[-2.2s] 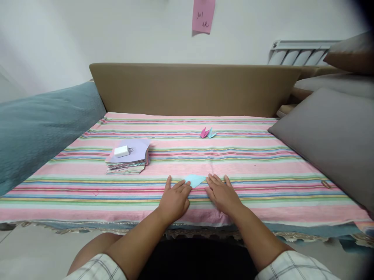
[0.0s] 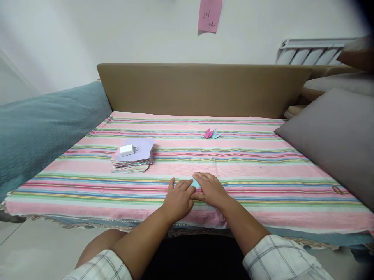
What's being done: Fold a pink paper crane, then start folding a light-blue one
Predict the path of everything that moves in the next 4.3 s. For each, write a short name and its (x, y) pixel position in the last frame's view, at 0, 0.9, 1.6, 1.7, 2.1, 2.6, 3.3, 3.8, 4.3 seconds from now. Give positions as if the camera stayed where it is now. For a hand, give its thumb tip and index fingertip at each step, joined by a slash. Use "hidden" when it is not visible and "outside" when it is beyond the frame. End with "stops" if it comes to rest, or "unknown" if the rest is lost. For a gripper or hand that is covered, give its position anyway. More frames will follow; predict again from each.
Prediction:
left hand: (190, 198)/(197, 192) (190, 198)/(196, 192) (190, 197)/(196, 192) (190, 198)/(196, 192) (190, 198)/(200, 188) (190, 198)/(199, 189) (189, 196)/(195, 188) (188, 199)/(186, 190) (186, 191)/(187, 182)
right hand: (191, 193)/(192, 176) (194, 198)/(197, 190) (195, 195)/(198, 191) (196, 193)/(199, 192) (201, 184)/(195, 176) (201, 184)/(195, 181) (197, 183)/(196, 183) stops

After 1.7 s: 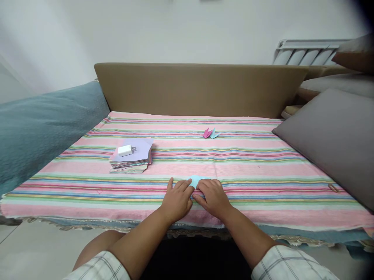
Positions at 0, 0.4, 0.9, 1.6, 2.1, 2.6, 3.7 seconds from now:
left hand: (188, 198)/(195, 191) (188, 198)/(199, 188) (188, 198)/(198, 189) (187, 196)/(193, 188) (187, 199)/(185, 190) (185, 191)/(186, 182) (185, 191)/(186, 185)
right hand: (194, 193)/(198, 192) (200, 184)/(194, 176) (199, 184)/(194, 180) (196, 183)/(194, 183) (196, 182)/(194, 183) (196, 183)/(194, 183) (207, 181)/(203, 179)

